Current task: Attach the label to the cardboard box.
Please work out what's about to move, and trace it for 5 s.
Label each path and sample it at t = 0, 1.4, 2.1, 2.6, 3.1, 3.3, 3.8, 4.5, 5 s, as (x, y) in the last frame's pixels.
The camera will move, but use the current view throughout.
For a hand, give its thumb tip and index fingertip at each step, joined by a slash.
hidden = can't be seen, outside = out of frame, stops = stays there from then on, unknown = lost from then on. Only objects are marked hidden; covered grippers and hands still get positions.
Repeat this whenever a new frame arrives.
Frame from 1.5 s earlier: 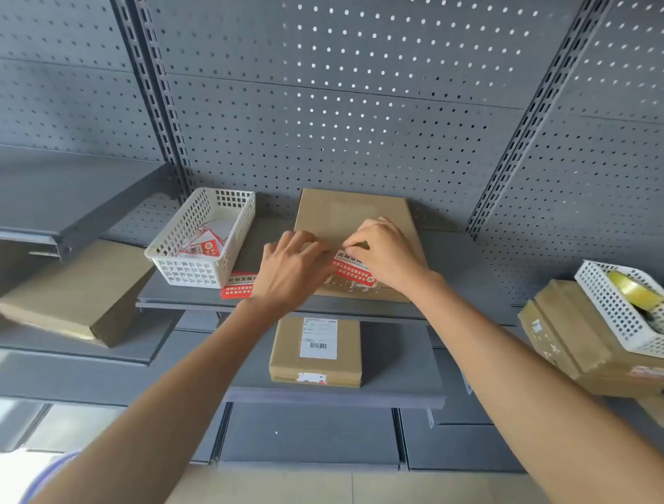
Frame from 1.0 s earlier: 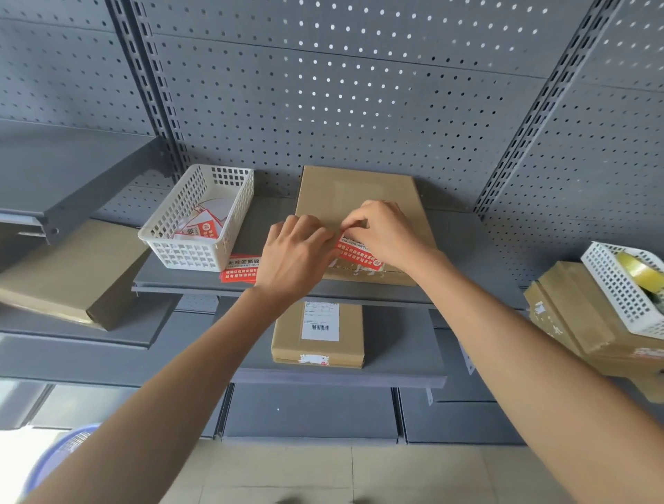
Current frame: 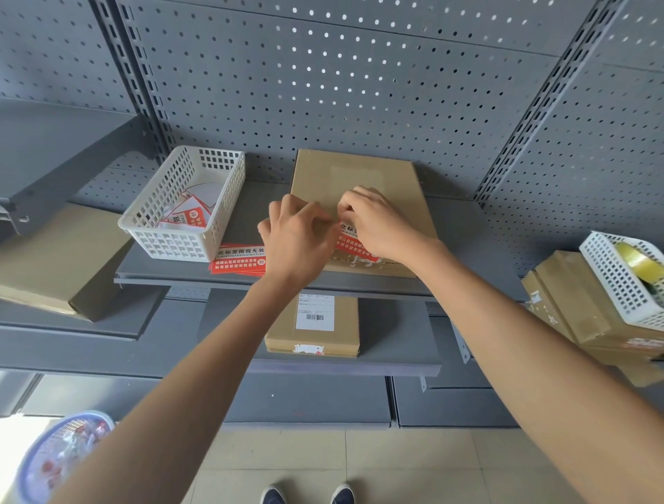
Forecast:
left hand: (338, 223)/(329, 220) (346, 219)/(343, 225) (342, 223)/(341, 222) (343, 222)/(339, 226) (340, 224)/(339, 227) (340, 224)/(337, 228) stops
right hand: (348, 212)/(344, 221) (359, 219)/(359, 206) (359, 228)/(361, 232) (368, 235)/(368, 230) (374, 233)/(375, 241) (374, 231)/(376, 240) (376, 239)/(377, 229) (383, 240)/(384, 245) (391, 248)/(395, 247)

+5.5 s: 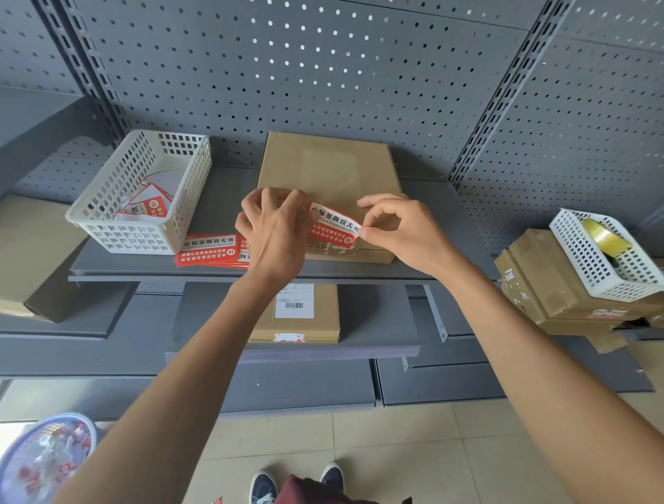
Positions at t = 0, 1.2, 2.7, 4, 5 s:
left hand: (309, 208)/(305, 209) (308, 224)/(302, 215) (309, 232)/(301, 227) (313, 230)/(311, 221) (316, 231)/(315, 222)
right hand: (363, 234)/(367, 236) (322, 213)/(324, 216) (325, 229)/(317, 219) (338, 232)/(329, 209) (343, 231)/(340, 224)

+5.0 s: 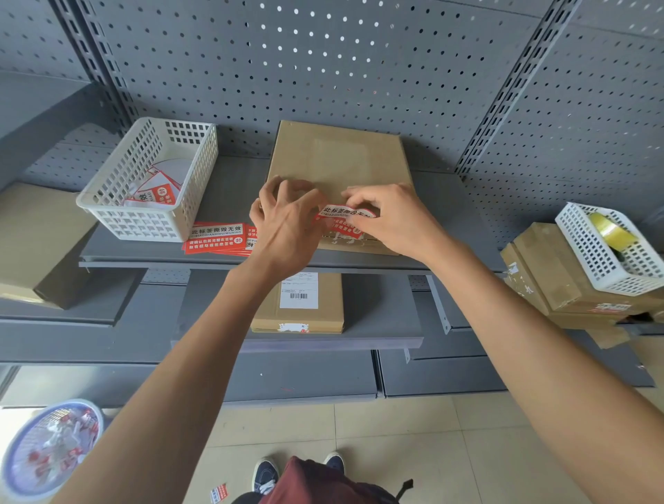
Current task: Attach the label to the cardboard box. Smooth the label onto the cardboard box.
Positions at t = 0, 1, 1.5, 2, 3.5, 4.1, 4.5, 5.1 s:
red and white label: (341, 221) (338, 222) (340, 223) (341, 227) (338, 205) (346, 207) (350, 220) (346, 234)
left hand: (323, 220)/(323, 210) (323, 220)/(321, 213) (322, 222)/(320, 211) (327, 223)/(324, 213) (323, 203)/(319, 211) (310, 196)/(312, 202) (317, 206)/(321, 217) (316, 224)/(317, 227)
right hand: (350, 220)/(347, 213) (358, 223)/(357, 226) (368, 221)/(368, 214) (371, 226)/(371, 229) (367, 210)/(377, 190) (373, 208)/(370, 208) (375, 216)/(369, 217) (375, 241)/(369, 239)

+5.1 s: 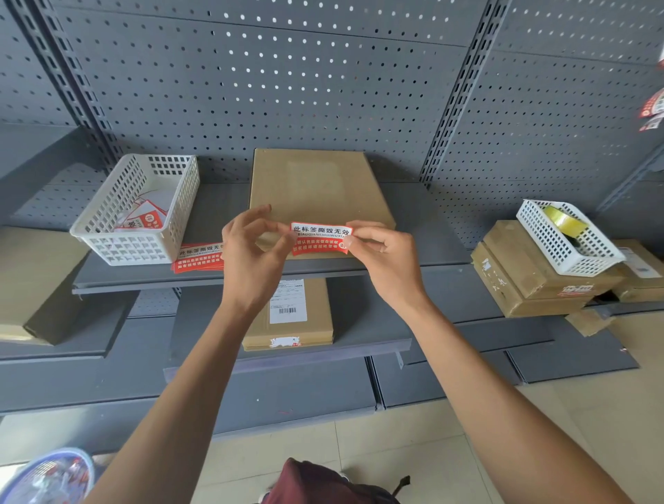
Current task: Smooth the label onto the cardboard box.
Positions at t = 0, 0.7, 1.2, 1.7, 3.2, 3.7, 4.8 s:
red and white label: (321, 238) (324, 248) (328, 238) (333, 204) (326, 158) stops
large flat brown cardboard box: (317, 198) (317, 199) (320, 193) (320, 176) (325, 157) stops
left hand: (293, 231)/(294, 234) (298, 244)/(299, 244) (305, 234)/(304, 236) (307, 197)/(309, 198) (305, 141)/(306, 159) (303, 137)/(304, 158) (299, 142)/(298, 146)
right hand: (348, 242)/(343, 241) (348, 245)/(342, 242) (349, 232)/(344, 227) (358, 199)/(357, 209) (348, 152)/(351, 164) (347, 148)/(351, 161) (359, 153)/(363, 134)

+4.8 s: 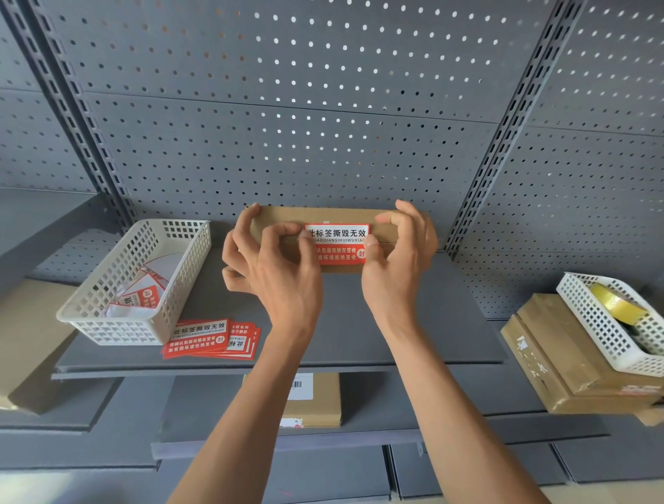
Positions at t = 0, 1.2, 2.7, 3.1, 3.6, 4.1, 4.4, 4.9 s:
left hand: (306, 229)/(306, 234) (310, 218)/(304, 229) (321, 222)/(299, 224) (323, 232)/(300, 224) (308, 235)/(298, 227) (328, 239)/(299, 226) (328, 241)/(301, 226) (319, 246)/(298, 226)
right hand: (374, 241)/(379, 221) (363, 223)/(381, 208) (355, 218)/(379, 208) (346, 226)/(380, 209) (372, 228)/(380, 210) (337, 238)/(379, 209) (346, 237)/(379, 207) (365, 239)/(382, 208)

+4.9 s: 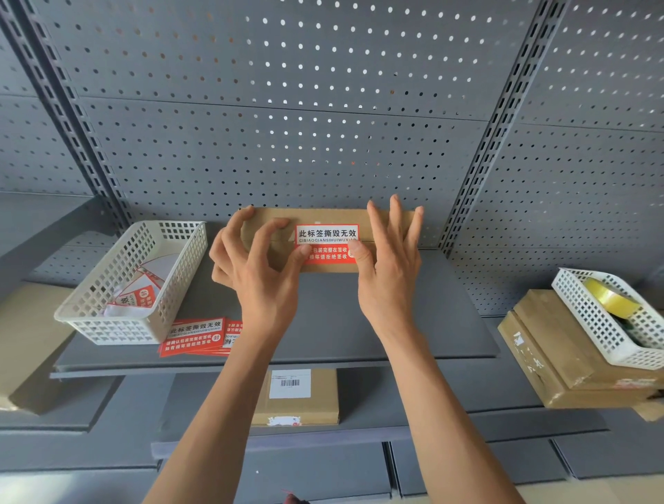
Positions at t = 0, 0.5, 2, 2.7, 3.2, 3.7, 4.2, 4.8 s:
left hand: (310, 243)/(290, 224) (322, 246)/(291, 223) (302, 257)/(291, 220) (320, 213)/(292, 222) (307, 210)/(293, 217) (300, 219)/(295, 212) (304, 249)/(295, 211) (329, 250)/(297, 212)
right hand: (356, 236)/(373, 205) (337, 244)/(374, 204) (356, 253)/(375, 206) (336, 213)/(370, 207) (353, 211)/(371, 203) (361, 214)/(372, 200) (355, 242)/(371, 200) (330, 247)/(369, 199)

